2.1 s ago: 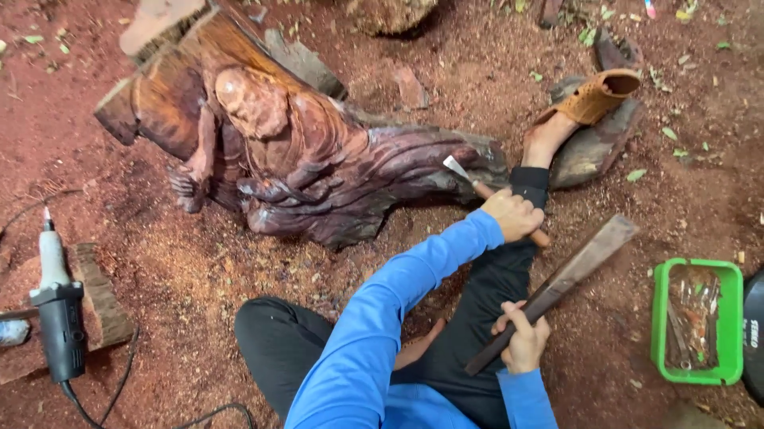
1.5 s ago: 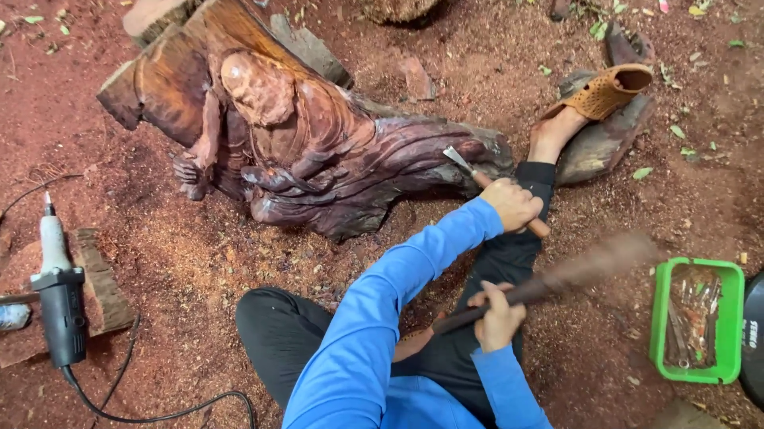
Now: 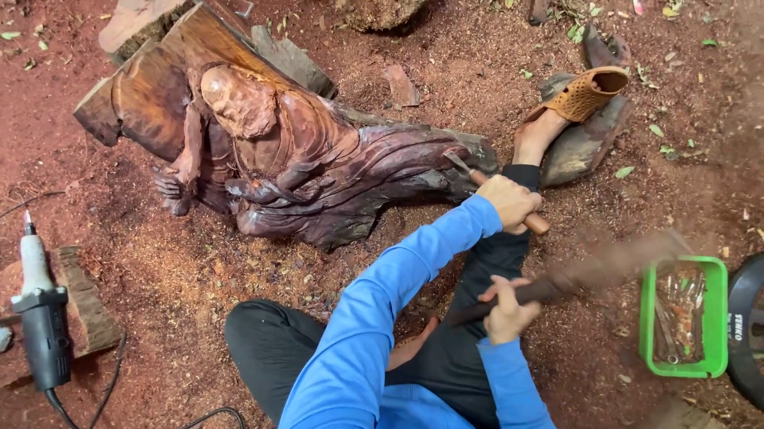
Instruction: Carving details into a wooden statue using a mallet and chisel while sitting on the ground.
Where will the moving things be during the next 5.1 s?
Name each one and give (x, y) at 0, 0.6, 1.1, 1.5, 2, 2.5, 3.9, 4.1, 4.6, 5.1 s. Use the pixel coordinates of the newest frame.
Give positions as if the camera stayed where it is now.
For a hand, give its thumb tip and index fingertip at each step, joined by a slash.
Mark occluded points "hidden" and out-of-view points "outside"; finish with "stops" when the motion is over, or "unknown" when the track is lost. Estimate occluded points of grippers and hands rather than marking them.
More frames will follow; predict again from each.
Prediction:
wooden-handled chisel: (494, 191) (495, 191) (491, 200) (499, 192) (489, 192) (499, 187) (504, 186) (499, 188) (506, 184) (506, 177)
long wooden club mallet: (561, 282) (538, 262) (571, 290) (595, 297) (534, 263) (545, 260) (594, 272) (611, 282) (597, 277) (573, 257)
left hand: (521, 219)/(523, 204) (521, 214)/(524, 201) (519, 229)/(521, 215) (526, 220)/(532, 204) (520, 217)/(522, 208) (530, 209)/(528, 197) (533, 218)/(536, 204) (531, 211)/(533, 200) (532, 205)/(533, 195) (530, 194)/(528, 184)
right hand: (500, 280)/(509, 288) (492, 284)/(499, 285) (521, 304)/(529, 304) (542, 314)/(548, 312) (487, 277)/(497, 280) (504, 280)/(514, 287) (530, 290)/(534, 291) (532, 289)/(537, 290) (526, 289)/(530, 290) (517, 284)/(522, 283)

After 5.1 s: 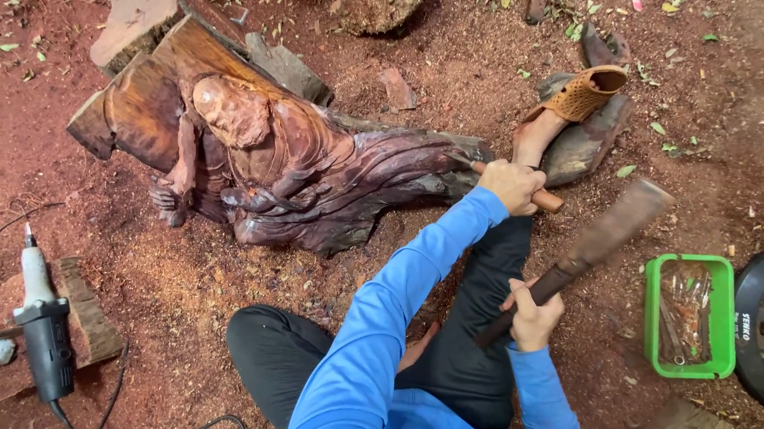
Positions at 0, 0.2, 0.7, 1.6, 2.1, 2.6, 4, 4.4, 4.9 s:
wooden-handled chisel: (506, 182) (498, 185) (491, 194) (491, 204) (506, 178) (496, 174) (489, 176) (479, 182) (487, 191)
long wooden club mallet: (573, 263) (549, 272) (578, 287) (567, 288) (621, 258) (570, 237) (551, 237) (550, 246) (582, 307)
left hand: (530, 200)/(527, 189) (526, 203)/(524, 193) (525, 214)/(527, 203) (532, 218)/(532, 210) (543, 198)/(543, 181) (536, 184)/(533, 173) (530, 194)/(526, 174) (520, 198)/(518, 177) (526, 208)/(520, 198)
right hand: (516, 290)/(522, 289) (505, 298)/(509, 296) (510, 300)/(518, 300) (522, 308)/(529, 303) (572, 271)/(587, 260) (542, 268)/(553, 253) (525, 259)/(532, 254) (522, 275)/(531, 264) (524, 330)/(523, 314)

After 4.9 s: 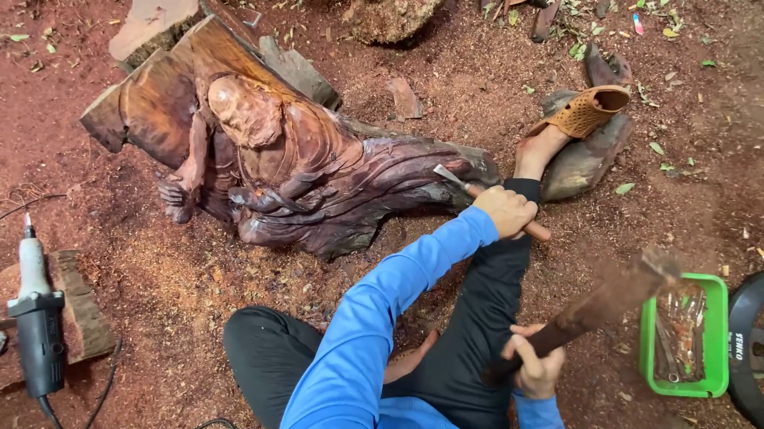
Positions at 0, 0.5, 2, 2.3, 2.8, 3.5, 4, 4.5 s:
wooden-handled chisel: (491, 201) (491, 204) (486, 198) (474, 194) (478, 196) (476, 191) (477, 192) (467, 195)
long wooden club mallet: (579, 319) (572, 292) (552, 275) (528, 269) (593, 280) (568, 240) (573, 241) (548, 235)
left hand: (527, 220)/(522, 210) (525, 222)/(520, 213) (515, 216)/(515, 201) (507, 204)/(504, 196) (521, 205)/(516, 198) (517, 186)/(513, 183) (514, 187)/(510, 189) (510, 197)/(502, 189)
right hand: (521, 340)/(521, 324) (504, 297)/(512, 298) (510, 294)/(516, 288) (496, 294)/(506, 292) (544, 308)/(551, 298) (534, 269)/(543, 262) (534, 275)/(542, 268) (519, 283)/(525, 275)

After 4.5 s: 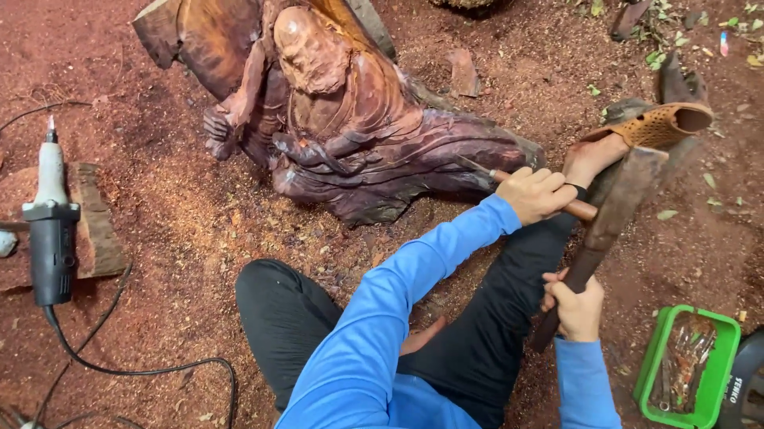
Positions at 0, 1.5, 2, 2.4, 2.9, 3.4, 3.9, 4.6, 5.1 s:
wooden-handled chisel: (525, 187) (520, 179) (513, 182) (499, 187) (499, 172) (479, 261) outside (400, 171) (359, 302)
long wooden club mallet: (597, 244) (669, 278) (611, 237) (593, 233) (594, 240) (551, 295) (536, 295) (538, 300) (544, 312)
left hand: (573, 198)/(566, 188) (564, 189)/(562, 176) (559, 194)/(554, 177) (545, 200)/(539, 189) (545, 180)/(540, 167) (503, 277)/(503, 268) outside (414, 180)/(410, 172) (392, 318)/(390, 301)
right hand: (553, 286)/(562, 279) (599, 297)/(612, 285) (559, 284)/(565, 271) (551, 282)/(552, 272) (542, 287)/(548, 282) (522, 321)/(527, 313) (513, 323)/(518, 318) (511, 317)/(517, 319) (517, 327)/(523, 332)

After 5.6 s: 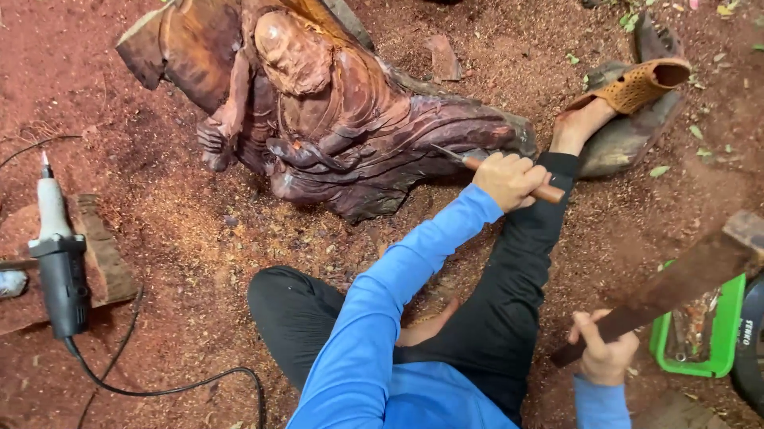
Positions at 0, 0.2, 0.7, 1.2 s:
long wooden club mallet: (657, 298) (654, 291) (617, 257) (590, 217)
right hand: (584, 318)/(592, 320) (596, 288)/(603, 288) (536, 259)/(540, 268) (541, 258)/(546, 256)

